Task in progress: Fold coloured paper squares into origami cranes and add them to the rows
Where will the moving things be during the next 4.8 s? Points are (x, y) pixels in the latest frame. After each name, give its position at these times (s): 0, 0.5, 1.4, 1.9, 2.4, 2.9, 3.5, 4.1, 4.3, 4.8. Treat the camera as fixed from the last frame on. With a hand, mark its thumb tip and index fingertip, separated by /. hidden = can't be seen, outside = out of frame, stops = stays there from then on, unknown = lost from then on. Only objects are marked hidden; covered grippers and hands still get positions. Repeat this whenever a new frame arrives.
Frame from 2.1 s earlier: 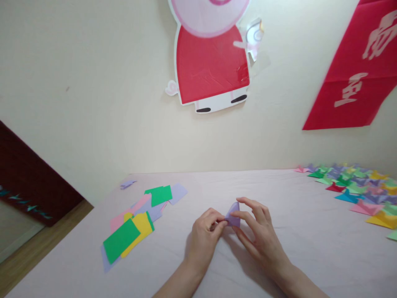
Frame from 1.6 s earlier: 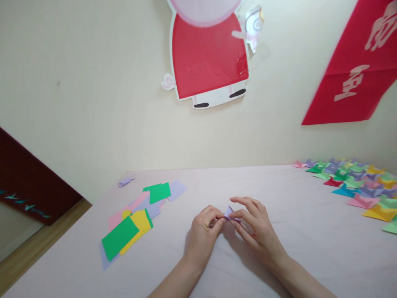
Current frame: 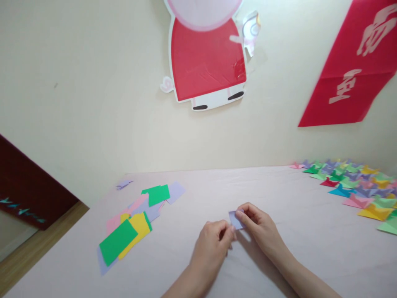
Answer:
folded lavender origami paper: (236, 220) (238, 228) (234, 230) (234, 228) (234, 228) (235, 227) (232, 228) (230, 234) stops
left hand: (234, 228)/(234, 246) (236, 257)/(239, 241) (234, 251)/(237, 241) (237, 254)/(240, 236) (237, 253)/(240, 239) (236, 253)/(239, 239) (234, 258)/(238, 242) (227, 245)/(231, 235) (227, 250)/(228, 236) (225, 231)/(226, 239)
right hand: (236, 212)/(237, 217) (241, 216)/(237, 217) (235, 223)/(239, 229) (237, 223)/(239, 228) (238, 221)/(239, 226) (245, 228)/(236, 220) (245, 217)/(240, 217) (238, 236)/(231, 233) (238, 233)/(231, 236) (236, 233)/(232, 236)

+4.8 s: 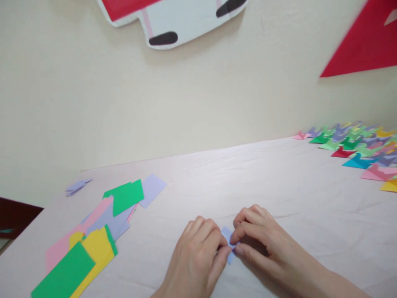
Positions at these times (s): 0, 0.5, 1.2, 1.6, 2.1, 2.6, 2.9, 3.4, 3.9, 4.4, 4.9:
folded lavender origami paper: (228, 244) (228, 244) (230, 242) (232, 241) (233, 243) (227, 243) (228, 243) (228, 245) (224, 248) (235, 241) (235, 235)
left hand: (223, 244)/(226, 255) (220, 242)/(222, 250) (216, 241)/(222, 246) (216, 242)/(223, 246) (215, 245)/(224, 244) (221, 250)/(227, 247) (216, 250)/(227, 244) (209, 257)/(224, 231) (212, 260)/(223, 244) (211, 245)/(221, 229) (216, 256)/(230, 247)
right hand: (238, 243)/(234, 249) (238, 238)/(240, 249) (238, 237)/(239, 245) (243, 235)/(234, 234) (252, 243)/(233, 235) (242, 239)/(229, 237) (238, 241)/(229, 239) (252, 241)/(232, 230) (236, 244)/(231, 236) (246, 240)/(242, 253) (248, 241)/(249, 253)

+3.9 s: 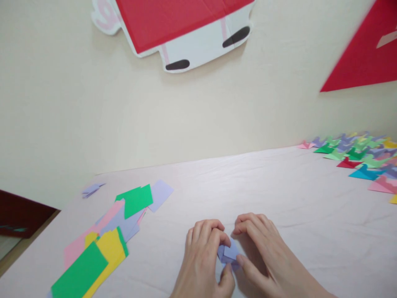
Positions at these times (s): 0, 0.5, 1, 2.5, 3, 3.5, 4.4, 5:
folded lavender origami paper: (230, 254) (240, 247) (240, 242) (236, 239) (236, 239) (239, 239) (237, 260) (239, 260)
left hand: (218, 266)/(229, 250) (217, 251)/(227, 235) (222, 262)/(235, 254) (234, 268)/(241, 251) (238, 271)/(240, 248) (232, 273)/(238, 252) outside/(242, 274) (234, 269)/(239, 281)
right hand: (241, 252)/(237, 243) (251, 247)/(247, 259) (253, 249)/(254, 261) (247, 237)/(249, 248) (248, 237)/(248, 247) (256, 242)/(243, 238) (254, 266)/(232, 258) (253, 257)/(246, 268)

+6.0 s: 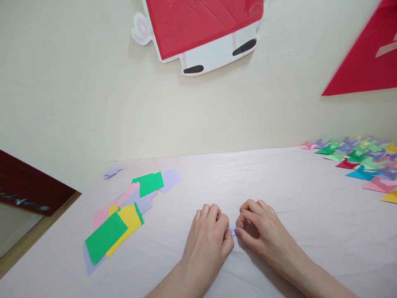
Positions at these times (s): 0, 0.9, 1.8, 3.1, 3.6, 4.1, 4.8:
folded lavender origami paper: (233, 231) (234, 228) (229, 230) (225, 229) (228, 220) (227, 221) (231, 225)
left hand: (222, 229)/(227, 232) (222, 229)/(228, 227) (224, 234)/(229, 230) (223, 223)/(227, 231) (223, 218)/(223, 223) (223, 217)/(222, 223) (223, 226)/(227, 228)
right hand: (239, 226)/(240, 232) (238, 229)/(237, 228) (239, 227)/(234, 229) (231, 226)/(235, 238) (236, 222)/(236, 230) (234, 224)/(234, 227) (237, 227)/(236, 220)

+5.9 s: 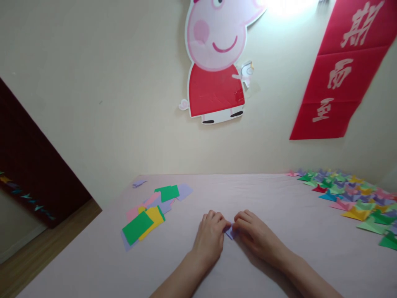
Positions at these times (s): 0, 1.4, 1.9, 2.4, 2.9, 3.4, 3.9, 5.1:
folded lavender origami paper: (230, 232) (232, 228) (231, 228) (231, 229) (230, 228) (230, 226) (229, 219) (231, 216)
left hand: (221, 230)/(232, 230) (231, 225)/(230, 226) (229, 222)/(229, 224) (230, 225)/(230, 226) (227, 218)/(230, 224) (233, 221)/(231, 222) (229, 207)/(229, 208) (236, 209)/(236, 213)
right hand: (244, 232)/(234, 234) (236, 223)/(237, 227) (235, 224)/(235, 224) (236, 224)/(235, 227) (235, 226)/(233, 224) (231, 223)/(233, 224) (234, 216)/(237, 218) (232, 210)/(231, 214)

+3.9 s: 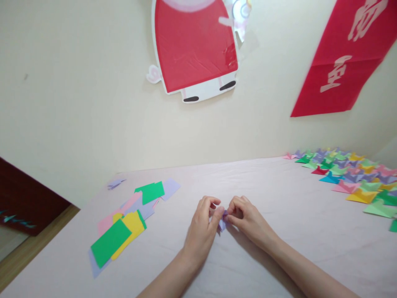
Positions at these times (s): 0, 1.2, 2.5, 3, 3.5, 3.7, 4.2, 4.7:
left hand: (222, 207)/(222, 207) (230, 211)/(230, 212) (226, 208)/(226, 215) (224, 208)/(226, 215) (238, 245)/(229, 220) (239, 245)/(229, 218) (230, 249)/(215, 222) (245, 248)/(230, 217)
right hand: (228, 215)/(231, 218) (226, 210)/(225, 215) (235, 200)/(232, 200) (228, 204)/(233, 218) (232, 208)/(233, 211) (234, 209)/(231, 201) (239, 208)/(228, 197) (241, 209)/(230, 196)

